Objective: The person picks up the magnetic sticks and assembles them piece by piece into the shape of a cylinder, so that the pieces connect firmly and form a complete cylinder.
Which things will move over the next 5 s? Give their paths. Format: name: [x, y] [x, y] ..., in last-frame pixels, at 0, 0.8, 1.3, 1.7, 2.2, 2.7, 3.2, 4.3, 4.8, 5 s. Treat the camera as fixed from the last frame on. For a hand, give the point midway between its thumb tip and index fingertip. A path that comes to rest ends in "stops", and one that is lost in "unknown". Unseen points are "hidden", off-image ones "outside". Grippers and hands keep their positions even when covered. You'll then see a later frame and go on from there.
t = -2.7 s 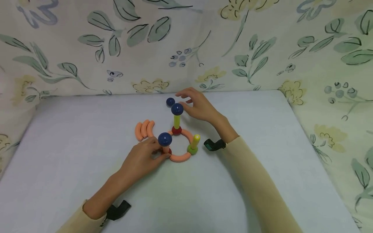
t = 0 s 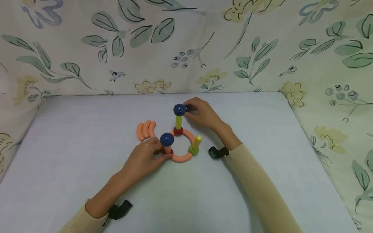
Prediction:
blue magnetic ball: [188, 108] [203, 122] [202, 133] [200, 135] stops
left hand: [168, 158] [168, 158] [168, 158] [169, 158] [168, 158] [167, 158] [168, 158] [148, 143] [139, 121] [137, 126]
right hand: [184, 110] [201, 124] [201, 136] [199, 139] [200, 138] [194, 150] stops

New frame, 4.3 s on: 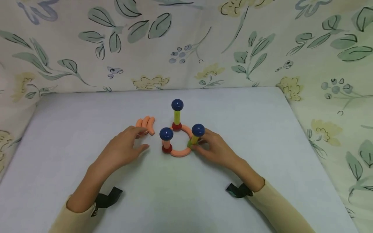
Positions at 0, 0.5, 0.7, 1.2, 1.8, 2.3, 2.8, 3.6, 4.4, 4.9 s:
curved orange magnetic stick: [139, 124] [139, 124] [140, 127] [133, 127] [130, 126] [129, 128] [143, 121] [162, 113] [164, 115] [165, 116]
left hand: [147, 139] [137, 117] [135, 123] [135, 123] [133, 123] [134, 123] [144, 117] [163, 109] [164, 109] [166, 111]

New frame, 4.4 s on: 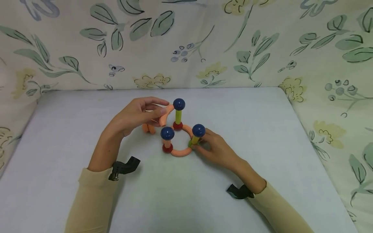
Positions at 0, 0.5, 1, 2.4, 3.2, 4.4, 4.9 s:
blue magnetic ball: [199, 131] [199, 131] [199, 131] [198, 132] [189, 136] [187, 137] [179, 136]
curved orange magnetic stick: [165, 114] [166, 115] [165, 114] [166, 114] [181, 105] [183, 105] [188, 105]
left hand: [165, 109] [167, 111] [167, 108] [169, 150] [168, 134] [185, 153] [178, 153]
right hand: [192, 145] [192, 145] [192, 145] [193, 147] [188, 151] [192, 127] [194, 130]

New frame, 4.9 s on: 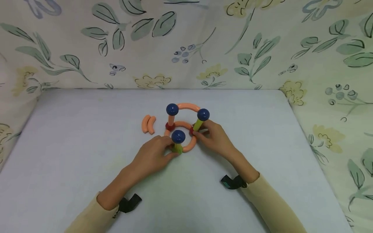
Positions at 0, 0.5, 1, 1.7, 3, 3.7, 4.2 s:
blue magnetic ball: [178, 137] [172, 134] [167, 130] [165, 128] stops
left hand: [177, 154] [172, 151] [169, 148] [166, 146] [144, 118] [144, 122] [146, 123]

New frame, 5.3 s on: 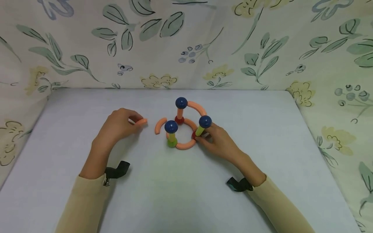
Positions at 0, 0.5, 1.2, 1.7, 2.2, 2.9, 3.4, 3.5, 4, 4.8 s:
curved orange magnetic stick: [140, 123] [143, 118] [163, 110] [166, 111] stops
left hand: [144, 123] [144, 116] [164, 106] [164, 107] [166, 108] [166, 105] [159, 128] [160, 132] [170, 140] [170, 143]

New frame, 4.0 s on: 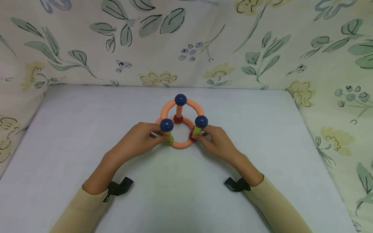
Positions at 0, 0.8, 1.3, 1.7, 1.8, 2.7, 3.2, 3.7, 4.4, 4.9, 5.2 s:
blue magnetic ball: [167, 125] [167, 125] [166, 123] [166, 117] [166, 117] [167, 113] [167, 114] [170, 112] [178, 100] stops
curved orange magnetic stick: [196, 106] [196, 106] [198, 108] [202, 115] [203, 116] [202, 129] [202, 129] [203, 130] [196, 130] stops
curved orange magnetic stick: [166, 107] [167, 107] [169, 106] [175, 104] [176, 104] [183, 106] [183, 107] [186, 106] [194, 102] stops
left hand: [169, 139] [169, 142] [169, 140] [167, 135] [167, 135] [162, 138] [186, 155] [185, 156] [179, 147] [170, 140] [161, 125]
right hand: [194, 137] [193, 138] [194, 141] [192, 144] [191, 146] [196, 142] [195, 130] stops

